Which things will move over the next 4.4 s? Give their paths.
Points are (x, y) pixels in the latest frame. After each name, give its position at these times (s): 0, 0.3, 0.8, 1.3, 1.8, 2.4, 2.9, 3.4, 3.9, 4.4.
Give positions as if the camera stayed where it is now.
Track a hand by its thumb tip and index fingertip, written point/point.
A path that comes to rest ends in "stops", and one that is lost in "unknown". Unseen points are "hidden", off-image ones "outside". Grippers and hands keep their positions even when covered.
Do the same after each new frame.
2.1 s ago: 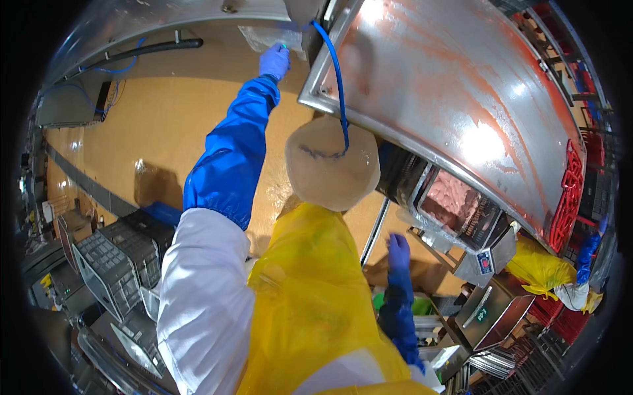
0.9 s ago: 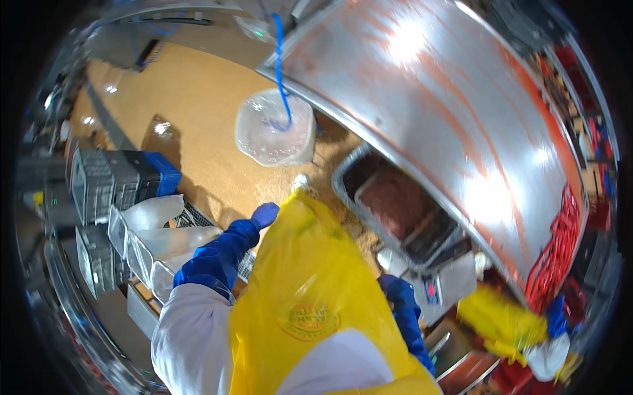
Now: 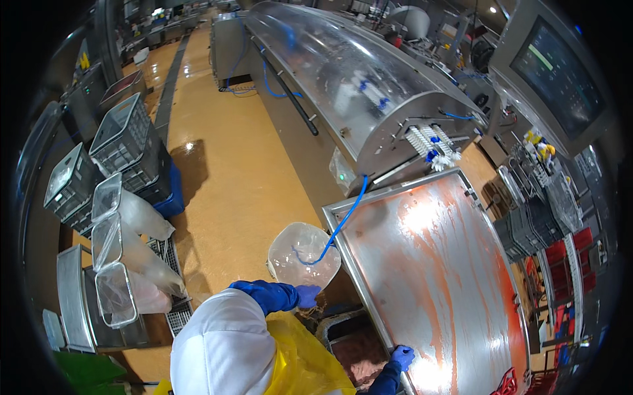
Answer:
long chain of red sausages: hidden hidden hidden (457, 193) (457, 193) (420, 255) (408, 318) (410, 329) (406, 335) (406, 336)
left hand: (316, 303)/(317, 293) (312, 293)/(311, 287) (309, 296)/(304, 291) (345, 191)/(344, 192) (348, 189)/(347, 185) (365, 308)/(366, 313) (404, 301)/(402, 308) (376, 355)/(375, 364) (367, 369)/(357, 375) (395, 350)/(384, 352)
right hand: (401, 348)/(405, 351) (401, 343)/(405, 346) (397, 344)/(401, 345) (400, 354)/(403, 357) (398, 321)/(402, 320) (407, 293)/(405, 294) (375, 373)/(367, 370) (356, 378)/(357, 374) (362, 381)/(366, 378) (365, 384)/(369, 383)

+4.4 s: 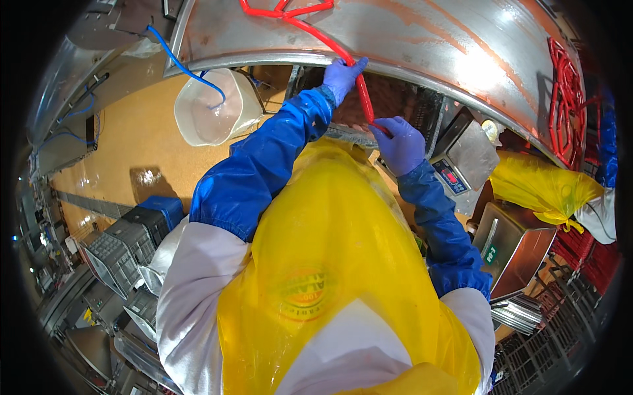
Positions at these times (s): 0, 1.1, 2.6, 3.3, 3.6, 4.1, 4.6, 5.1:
long chain of red sausages: (321, 38) (335, 16) (307, 35) outside outside outside outside outside
left hand: (368, 63)/(363, 76) (338, 3)/(345, 4) (346, 74)/(352, 77) (332, 24)/(320, 19) (380, 37)/(372, 26) (294, 17)/(292, 10) (388, 75)/(385, 70) (394, 71)/(394, 80)
right hand: (375, 130)/(378, 125) (389, 134)/(395, 127) (388, 129)/(381, 153) (450, 123)/(437, 127) (420, 46)/(405, 53) (514, 48)/(511, 57) (447, 41)/(435, 42) (395, 73)/(398, 85)

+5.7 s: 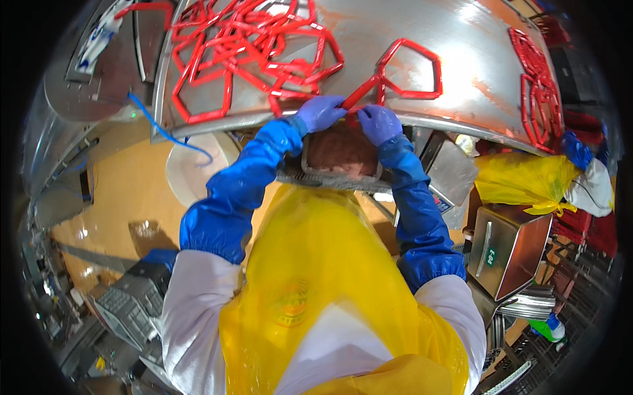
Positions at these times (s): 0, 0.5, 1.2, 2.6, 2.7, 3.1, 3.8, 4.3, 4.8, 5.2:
long chain of red sausages: (265, 51) (260, 39) (251, 34) (233, 46) (243, 44) (245, 48) (252, 34) stops
left hand: (343, 112)/(342, 108) (339, 89)/(340, 85) (331, 90)/(326, 102) (330, 93)/(333, 93) (344, 103)/(346, 99) (348, 58)/(340, 42) (261, 155)/(248, 146) (192, 188)/(201, 178) (106, 102)/(114, 99) (219, 162)/(225, 171)
right hand: (355, 116)/(356, 115) (341, 104)/(343, 96) (332, 129)/(329, 123) (335, 93)/(336, 93) (349, 89)/(346, 95) (415, 61)/(407, 64) (296, 19)/(310, 12) (207, 164)/(207, 170) (87, 26)/(95, 20) (299, 137)/(302, 143)

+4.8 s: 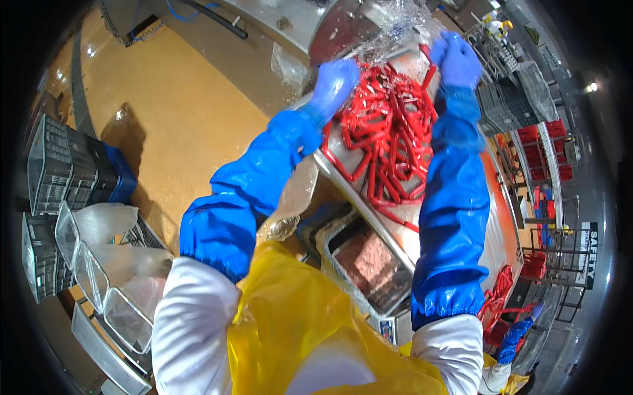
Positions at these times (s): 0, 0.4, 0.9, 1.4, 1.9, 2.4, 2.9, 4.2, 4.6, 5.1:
left hand: (352, 68)/(355, 78) (299, 196)/(292, 205) (296, 289)/(297, 283) (249, 266)/(244, 263) (270, 263)/(265, 261) (269, 180)/(269, 178) (335, 337)/(354, 325) (282, 221)/(277, 209) stops
right hand: (446, 35)/(440, 34) (371, 248)/(364, 250) (357, 339)/(354, 327) (349, 306)/(349, 304) (413, 273)/(413, 271) (355, 281)/(354, 282) (380, 325)/(359, 295) (403, 252)/(404, 253) stops

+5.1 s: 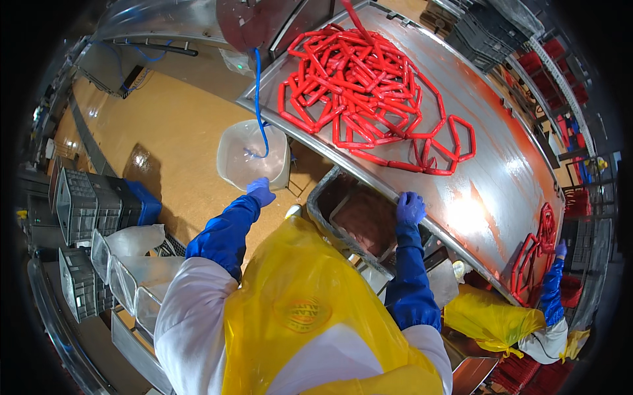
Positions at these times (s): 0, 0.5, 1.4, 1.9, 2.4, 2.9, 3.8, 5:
long chain of red sausages: (354, 87) (354, 87) (353, 85) (365, 79) (357, 103) (361, 106) (357, 103) (354, 100)
short red sausage casing piece: hidden hidden hidden hidden (400, 226) (485, 214) stops
left hand: (272, 195)/(266, 184) (272, 195)/(266, 185) (357, 107)/(358, 99) (400, 105)/(398, 114) (392, 162)/(388, 172) (381, 195)/(373, 185) (356, 227)/(356, 222) (325, 110)/(331, 109)
right hand: (404, 194)/(408, 196) (404, 194)/(408, 196) (374, 190)/(376, 187) (376, 142)/(390, 129) (376, 196)/(377, 197) (424, 183)/(429, 188) (373, 233)/(374, 228) (467, 181)/(457, 175)

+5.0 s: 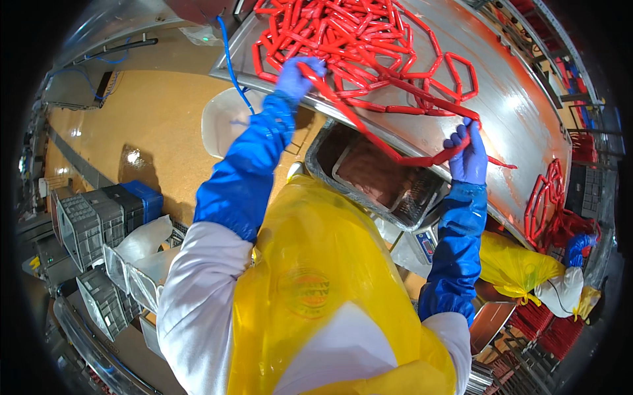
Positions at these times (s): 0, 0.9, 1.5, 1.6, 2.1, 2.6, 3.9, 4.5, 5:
long chain of red sausages: (341, 47) (368, 51) (352, 50) (353, 50) (343, 51) (348, 52) (347, 46) (354, 52) (348, 50)
left hand: (311, 62)/(317, 60) (402, 49)/(411, 54) (399, 93)/(402, 99) (406, 91)/(408, 99) (414, 102)/(411, 111) (402, 89)/(402, 97) (396, 97)/(401, 97) (411, 110)/(410, 105) (405, 123)/(408, 107)
right hand: (478, 128)/(466, 121) (495, 159)/(498, 159) (410, 92)/(407, 87) (411, 96)/(408, 90) (416, 94)/(401, 94) (400, 108)/(386, 123) (404, 103)/(408, 102) (409, 112)/(410, 113) (407, 89)/(400, 95)

